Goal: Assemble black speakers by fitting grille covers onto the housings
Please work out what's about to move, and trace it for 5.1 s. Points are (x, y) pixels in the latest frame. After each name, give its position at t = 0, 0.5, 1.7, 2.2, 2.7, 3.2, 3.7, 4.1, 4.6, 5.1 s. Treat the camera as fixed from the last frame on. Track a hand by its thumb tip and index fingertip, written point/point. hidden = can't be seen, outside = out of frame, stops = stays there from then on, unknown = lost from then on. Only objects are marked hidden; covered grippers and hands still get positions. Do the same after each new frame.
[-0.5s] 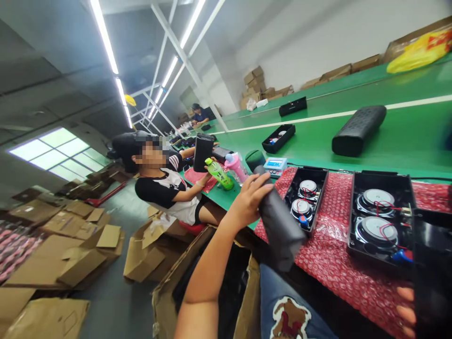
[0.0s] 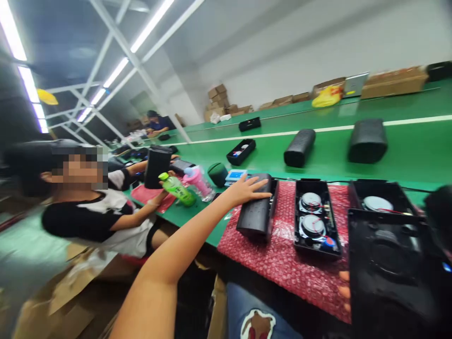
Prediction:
black curved grille cover: (256, 209) (262, 204) (265, 206) (265, 210) (273, 206) (275, 209) stops
black curved grille cover: hidden (385, 300) (390, 306) (392, 298) (352, 213) (319, 211) stops
left hand: (254, 193)/(270, 195) (279, 200)/(268, 175) (281, 203)/(269, 180) (281, 178)/(276, 165) (281, 175)/(274, 172) stops

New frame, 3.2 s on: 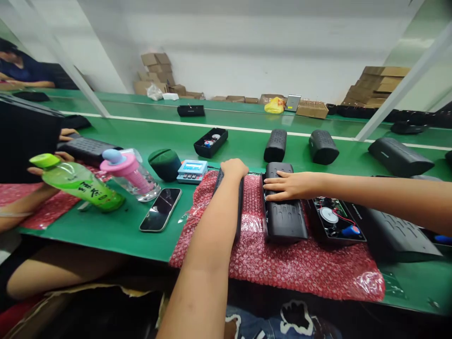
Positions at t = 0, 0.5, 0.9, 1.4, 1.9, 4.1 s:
black curved grille cover: (239, 205) (240, 204) (241, 205) (238, 206) (238, 205) (231, 248)
black curved grille cover: (284, 202) (281, 204) (281, 205) (281, 205) (280, 204) (268, 225)
black speaker housing with two drivers: (284, 235) (284, 235) (284, 235) (284, 235) (284, 235) (278, 220)
left hand: (245, 169)/(238, 167) (246, 168)/(238, 167) (245, 168)/(238, 167) (245, 168)/(237, 167) (246, 168)/(238, 167) (235, 246)/(213, 223)
right hand: (287, 190)/(267, 200) (281, 194)/(265, 201) (279, 194)/(264, 200) (278, 194)/(262, 200) (279, 196)/(263, 201) (268, 224)/(277, 200)

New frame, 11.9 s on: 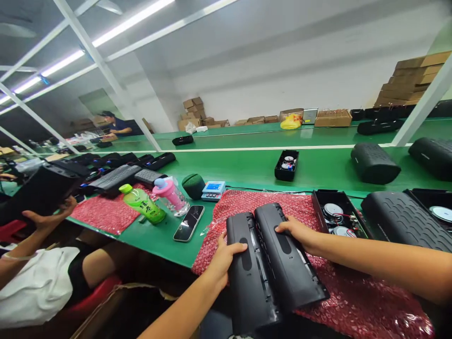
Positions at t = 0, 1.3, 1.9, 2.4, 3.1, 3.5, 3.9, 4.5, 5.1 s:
black curved grille cover: (242, 273) (238, 268) (239, 271) (239, 271) (239, 260) (239, 256) (237, 253) (239, 257) (241, 268)
black curved grille cover: (280, 256) (283, 268) (282, 264) (280, 260) (279, 262) (280, 257) stops
black speaker housing with two drivers: (253, 270) (249, 266) (250, 268) (249, 267) (249, 260) (248, 256) (247, 253) (249, 257) (251, 266)
black speaker housing with two drivers: (292, 251) (294, 263) (292, 258) (290, 254) (290, 259) (291, 254) (291, 250) stops
black speaker housing with two drivers: (287, 165) (287, 165) (287, 165) (287, 165) (287, 165) (287, 165) (309, 162) (291, 176) (284, 193)
right hand: (278, 230)/(277, 220) (278, 230)/(279, 217) (277, 230)/(280, 218) (277, 230)/(279, 219) (279, 228)/(279, 216) (280, 215)/(277, 213) (302, 175)/(302, 168) (310, 195)/(309, 191) (285, 220)/(283, 209)

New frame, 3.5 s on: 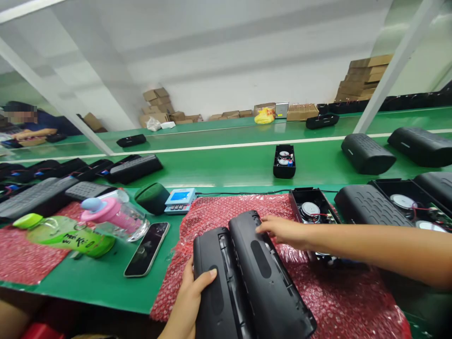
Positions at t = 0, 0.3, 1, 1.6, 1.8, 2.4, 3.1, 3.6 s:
black curved grille cover: (210, 290) (208, 284) (211, 290) (213, 305) (213, 307) (213, 313) stops
black curved grille cover: (260, 274) (260, 269) (260, 269) (263, 271) (263, 273) (263, 279) (264, 281) (262, 285)
black speaker housing with two drivers: (222, 287) (220, 281) (224, 287) (226, 298) (226, 300) (227, 306) stops
black speaker housing with two drivers: (285, 160) (283, 160) (267, 179) (260, 198) stops
right hand: (257, 227)/(254, 224) (278, 175)/(278, 167) (287, 197)/(286, 193) (263, 232)/(260, 218) unknown

